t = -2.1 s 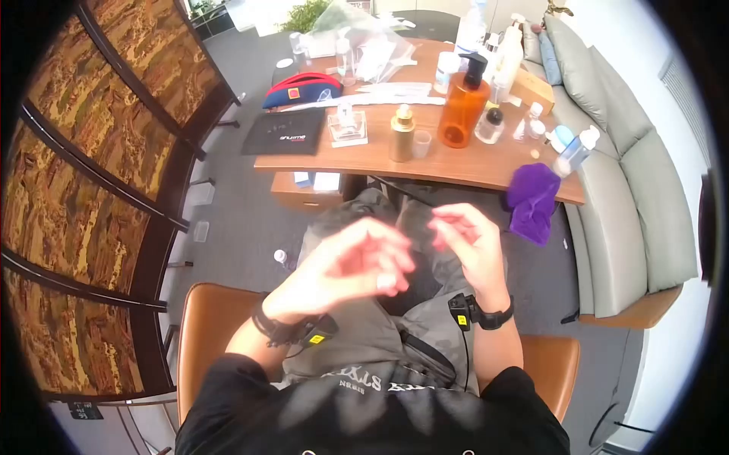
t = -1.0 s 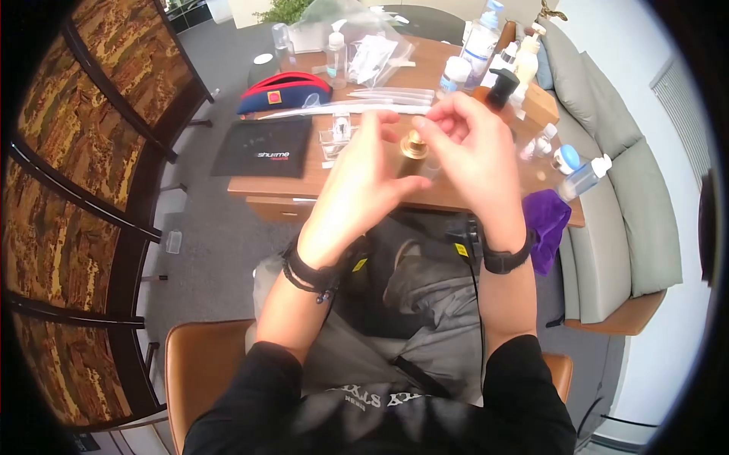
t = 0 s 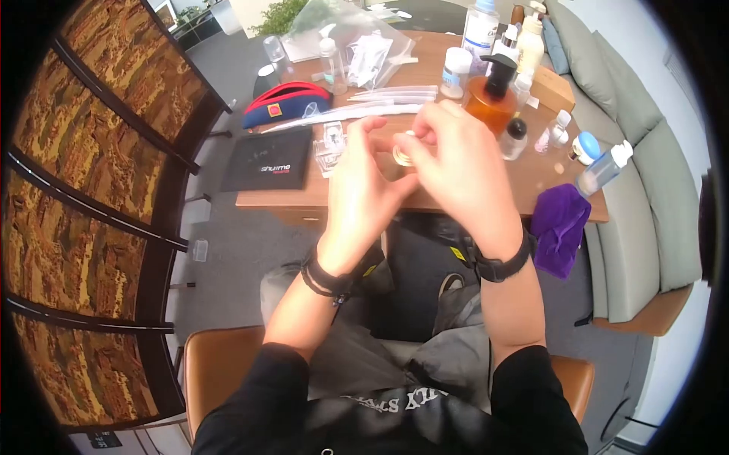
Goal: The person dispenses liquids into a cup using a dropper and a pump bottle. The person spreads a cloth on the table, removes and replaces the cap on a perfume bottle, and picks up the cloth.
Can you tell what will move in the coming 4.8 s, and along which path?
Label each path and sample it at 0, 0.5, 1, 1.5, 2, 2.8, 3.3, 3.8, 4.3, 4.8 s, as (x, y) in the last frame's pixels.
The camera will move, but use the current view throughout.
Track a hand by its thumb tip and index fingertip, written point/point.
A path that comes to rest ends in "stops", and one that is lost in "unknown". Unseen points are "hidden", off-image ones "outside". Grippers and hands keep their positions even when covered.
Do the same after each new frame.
glass dropper with gold collar and white bulb: (407, 146) (403, 147) (402, 146) (395, 149) (400, 148) (402, 137) (405, 130) (414, 123) (436, 117) (464, 114)
left hand: (413, 173)/(378, 124) (415, 181)/(379, 133) (416, 180)/(377, 130) (411, 180)/(372, 129) (410, 181)/(374, 132) (413, 182)/(374, 133) (410, 182)/(376, 135) (412, 183)/(380, 136) (412, 185)/(383, 138) (403, 178)/(373, 134)
right hand: (412, 141)/(426, 138) (408, 148)/(413, 145) (406, 140)/(413, 134) (403, 138)/(410, 131) (406, 138)/(412, 128) (410, 129)/(413, 120) (413, 120)/(414, 112) (428, 109)/(429, 99) (461, 99)/(461, 87) (486, 96)/(487, 88)

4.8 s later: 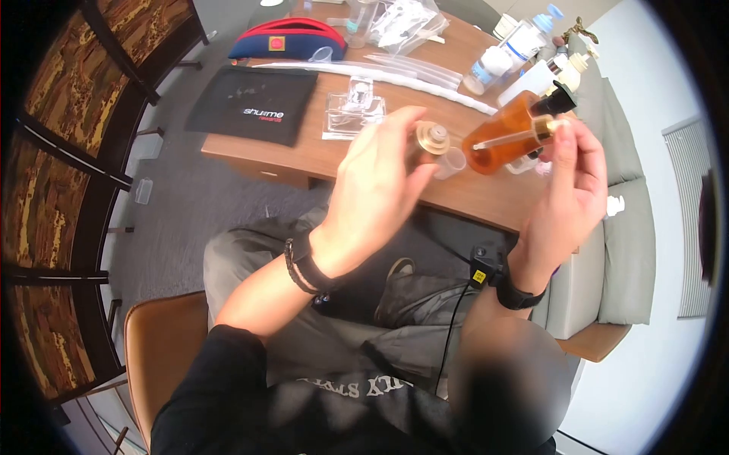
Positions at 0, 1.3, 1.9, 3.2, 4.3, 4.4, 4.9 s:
gold cylindrical bottle: (420, 149) (419, 149) (418, 148) (423, 153) (431, 161) (430, 160) (423, 157)
glass dropper with gold collar and white bulb: (531, 133) (502, 141) (500, 142) (537, 151) (477, 148) (469, 147) (452, 145)
right hand: (562, 129)/(561, 120) (526, 133)/(523, 131) (526, 133)/(522, 132) (569, 155)/(566, 146) (493, 140)/(492, 142) (486, 139)/(484, 141) (466, 137)/(465, 140)

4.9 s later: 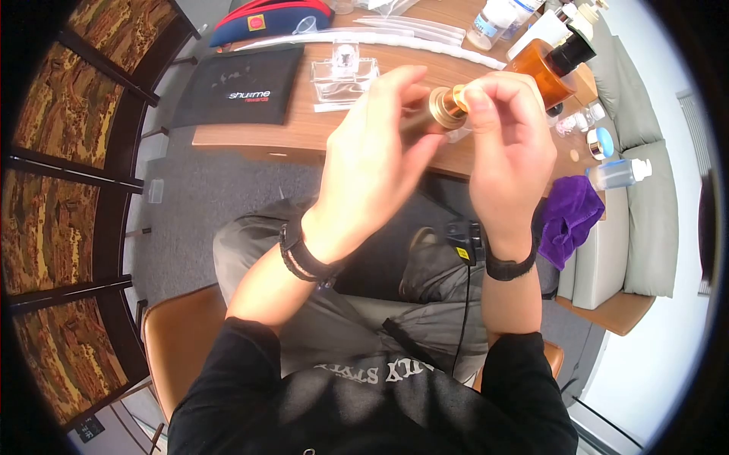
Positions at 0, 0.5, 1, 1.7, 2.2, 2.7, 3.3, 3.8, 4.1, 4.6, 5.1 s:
glass dropper with gold collar and white bulb: (456, 101) (454, 97) (500, 91) (567, 98) (510, 90) (506, 94) (551, 109) (490, 102) (454, 102) (450, 98) (472, 95)
right hand: (472, 90)/(470, 94) (469, 92)/(469, 86) (524, 88)/(524, 75) (614, 109)/(609, 86) (537, 77)/(536, 72) (530, 82)/(529, 79) (597, 116)/(592, 97) (510, 91)/(509, 91) (468, 92)/(470, 92) (464, 90)/(467, 88) (485, 88)/(489, 84)

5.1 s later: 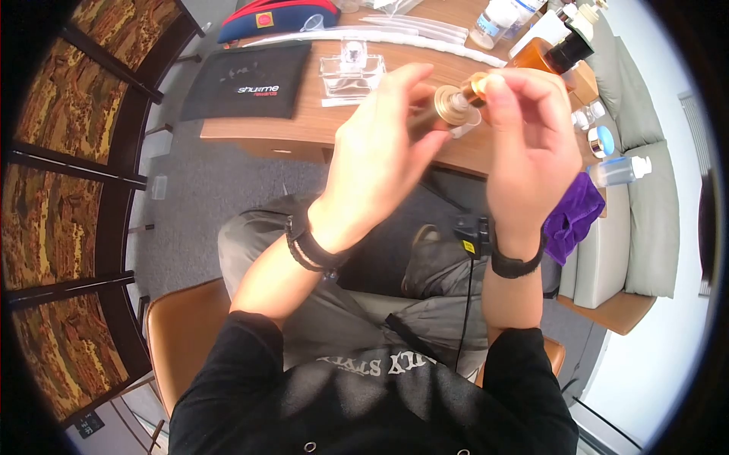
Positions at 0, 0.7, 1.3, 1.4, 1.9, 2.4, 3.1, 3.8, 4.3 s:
glass dropper with gold collar and white bulb: (475, 90) (556, 98) (514, 97) (514, 96) (565, 82) (513, 58) (485, 45) (450, 75) (450, 80)
left hand: (443, 136)/(421, 66) (440, 135)/(411, 61) (441, 131)/(409, 57) (446, 133)/(410, 56) (438, 288)/(445, 258) (386, 270)/(393, 246) (388, 258)/(396, 241) (386, 259)/(391, 244) (382, 252)/(390, 240)
right hand: (487, 83)/(491, 80) (592, 100)/(589, 92) (542, 88)/(539, 87) (539, 88)/(537, 87) (605, 86)/(598, 80) (543, 47)/(542, 50) (516, 23)/(507, 22) (461, 63)/(460, 65) (461, 68)/(463, 72)

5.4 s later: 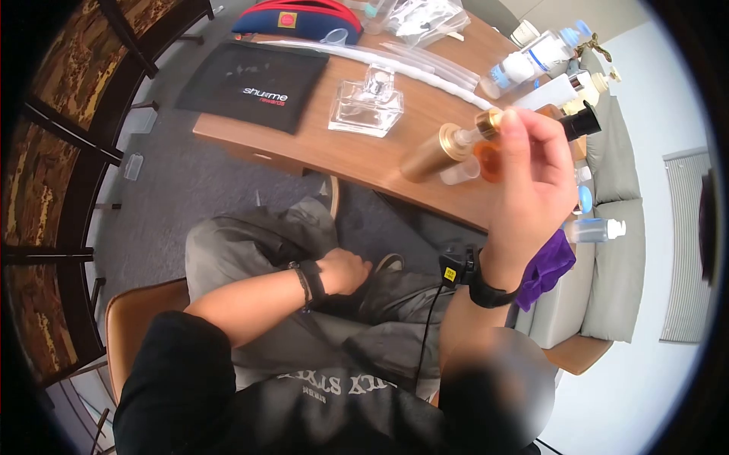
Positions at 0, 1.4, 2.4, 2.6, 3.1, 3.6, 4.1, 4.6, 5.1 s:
glass dropper with gold collar and white bulb: (487, 125) (522, 154) (538, 157) (550, 156) (556, 154) (529, 131) (481, 118) (470, 129) (471, 129)
left hand: (351, 284)/(364, 266) (376, 283)/(381, 270) stops
right hand: (503, 122)/(506, 114) (555, 150)/(552, 144) (578, 158)/(575, 149) (589, 163)/(586, 153) (595, 169)/(592, 155) (572, 135)/(570, 122) (499, 106)/(504, 99) (483, 118)/(481, 121) (483, 119)/(484, 121)

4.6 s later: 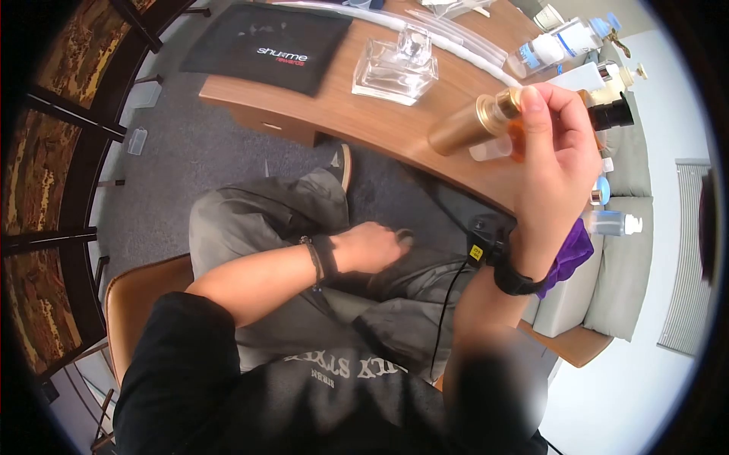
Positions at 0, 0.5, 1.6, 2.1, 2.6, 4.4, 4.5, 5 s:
glass dropper with gold collar and white bulb: (510, 104) (512, 104) (610, 123) (570, 137) (561, 137) (553, 141) stops
right hand: (526, 94)/(523, 97) (526, 95)/(526, 98) (655, 139)/(648, 128) (606, 140)/(604, 133) (597, 137)/(595, 130) (587, 136)/(583, 132) unknown

